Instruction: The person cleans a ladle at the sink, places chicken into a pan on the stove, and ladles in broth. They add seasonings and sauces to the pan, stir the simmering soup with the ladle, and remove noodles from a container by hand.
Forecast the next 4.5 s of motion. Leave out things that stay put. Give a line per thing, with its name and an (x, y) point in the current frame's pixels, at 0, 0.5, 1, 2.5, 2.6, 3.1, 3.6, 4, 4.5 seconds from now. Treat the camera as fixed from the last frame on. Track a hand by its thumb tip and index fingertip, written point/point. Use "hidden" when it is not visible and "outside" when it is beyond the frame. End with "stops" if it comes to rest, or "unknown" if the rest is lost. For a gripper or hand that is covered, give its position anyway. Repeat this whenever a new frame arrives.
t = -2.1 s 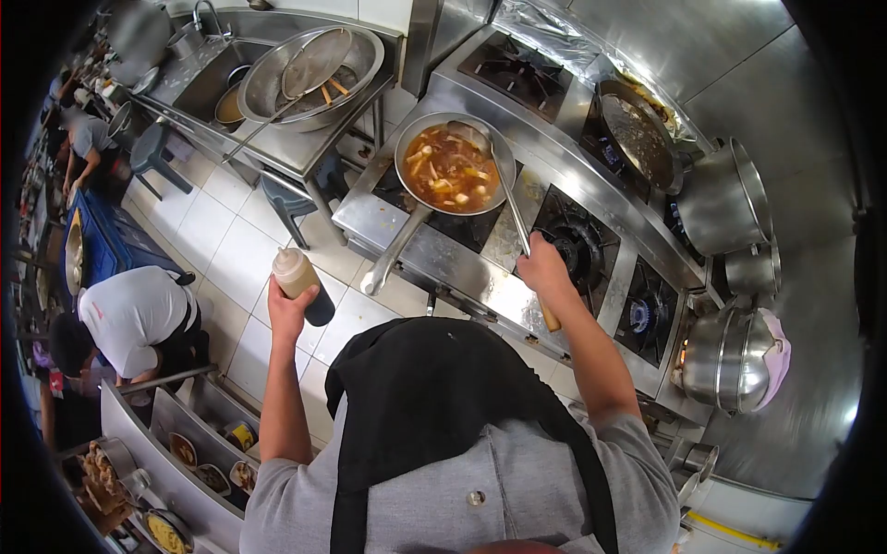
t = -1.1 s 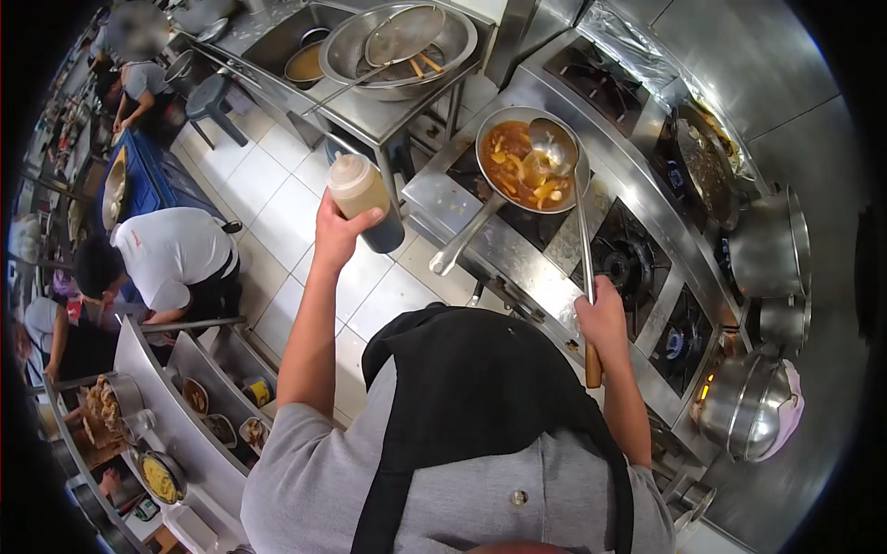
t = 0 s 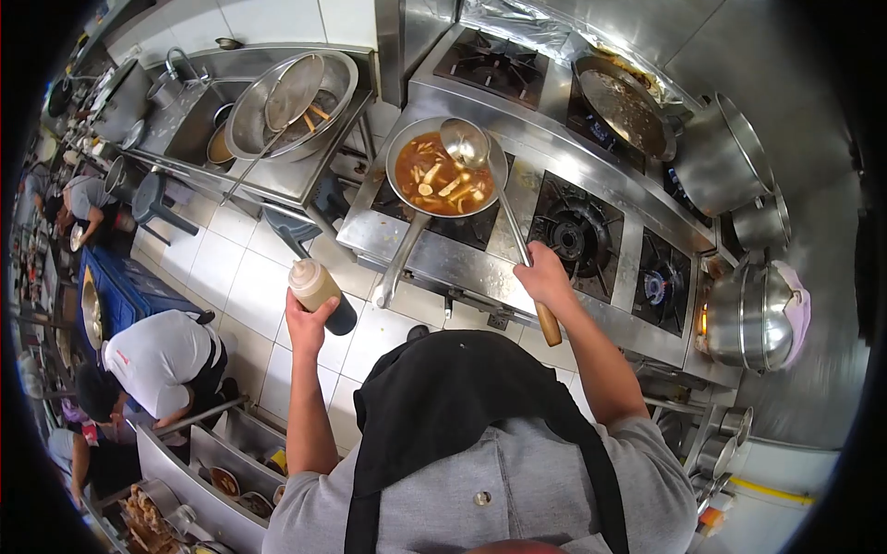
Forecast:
metal ladle with wooden handle: (510, 222) (504, 228) (508, 237) (588, 524) (584, 520) (636, 516) (628, 514) (625, 520) outside
tan-stained squeeze bottle with dark sauce: (322, 296) (319, 300) (317, 304) (765, 469) (765, 471) (736, 482) stops
squeeze bottle full of dark sauce: hidden hidden hidden (733, 497) (733, 497) (733, 497) (731, 502) (758, 509) (716, 545)
right hand: (521, 267)/(530, 262) (515, 268)/(524, 263) (511, 280)/(520, 283) (568, 533)/(563, 529) (572, 524)/(560, 522) (634, 516)/(627, 513) (629, 508)/(624, 503) (625, 514)/(619, 510) (622, 544)/(620, 542)

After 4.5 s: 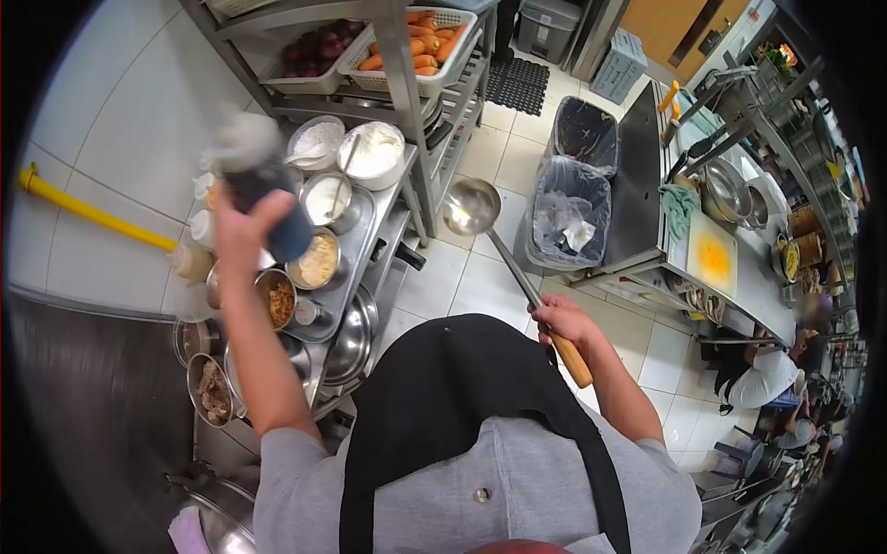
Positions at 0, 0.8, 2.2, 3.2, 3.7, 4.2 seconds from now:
metal ladle with wooden handle: (513, 266) (542, 266) hidden outside outside outside
squeeze bottle full of dark sauce: (265, 191) (446, 235) hidden hidden hidden hidden
left hand: (281, 193)/(258, 170) (464, 249)/(442, 221) unknown
right hand: (532, 315)/(534, 319) (569, 309)/(570, 312) unknown

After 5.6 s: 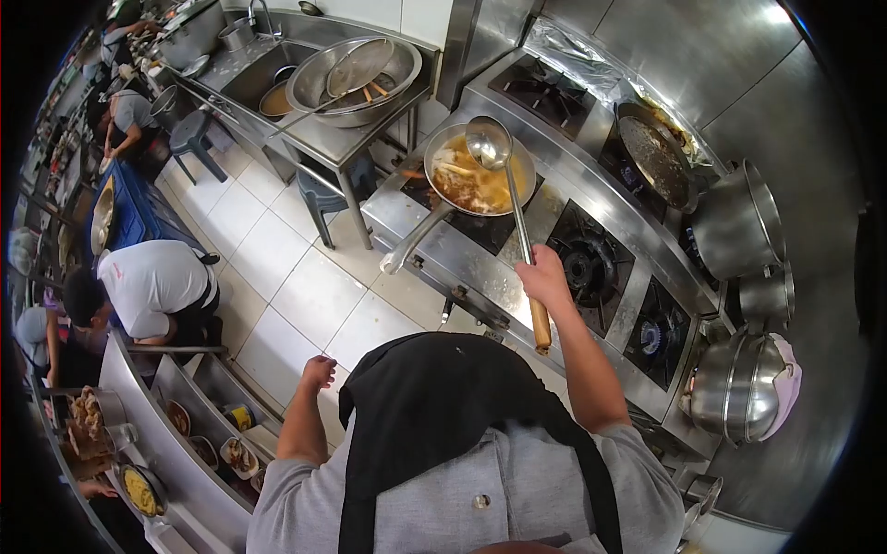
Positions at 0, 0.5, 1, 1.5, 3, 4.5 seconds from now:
metal ladle with wooden handle: (520, 222) (512, 227) (524, 226) (530, 245) (559, 257) (534, 226)
left hand: (335, 361)/(333, 363) (331, 369)/(330, 371) (331, 352)/(330, 354) (438, 203)/(449, 168) (467, 183)/(493, 143) (324, 378)/(319, 370)
right hand: (522, 265)/(530, 264) (514, 265)/(520, 268) (525, 269)/(527, 272) (531, 289)/(531, 296) (551, 319)/(545, 311) (529, 282)/(532, 282)

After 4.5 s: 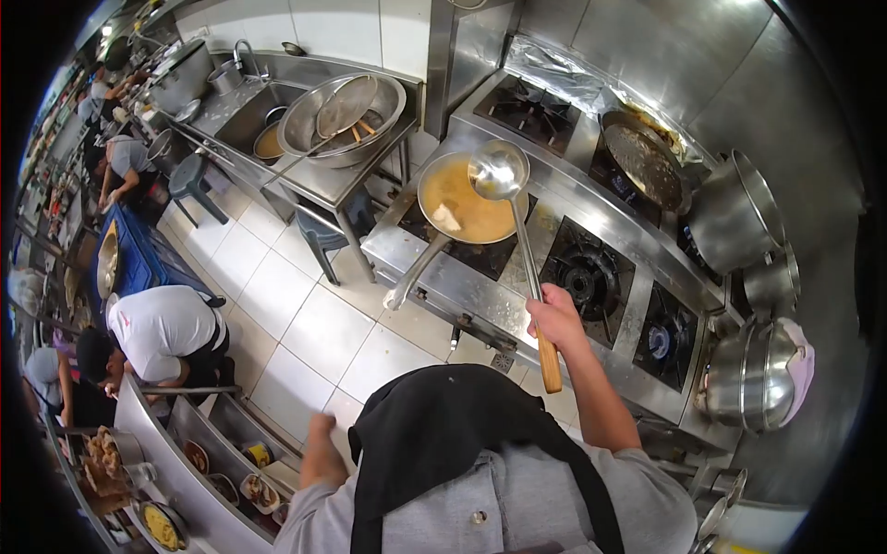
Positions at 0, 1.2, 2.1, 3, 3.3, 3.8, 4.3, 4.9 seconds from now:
metal ladle with wooden handle: (527, 252) (603, 291) (613, 298) hidden hidden hidden hidden hidden
clear plastic noodle container: hidden hidden hidden hidden hidden (295, 481) (305, 464) (303, 464)
left hand: (339, 413)/(334, 405) (354, 394)/(355, 393) (385, 461)/(384, 460) (384, 527)/(387, 525) (358, 495)/(355, 496) (315, 497)/(302, 499) stops
right hand: (529, 306)/(531, 305) (584, 315)/(585, 320) (487, 347)/(489, 344) (353, 435)/(360, 431) (320, 453)/(327, 452) (289, 475)/(295, 483) (311, 435)/(314, 439) (290, 472)/(293, 467)

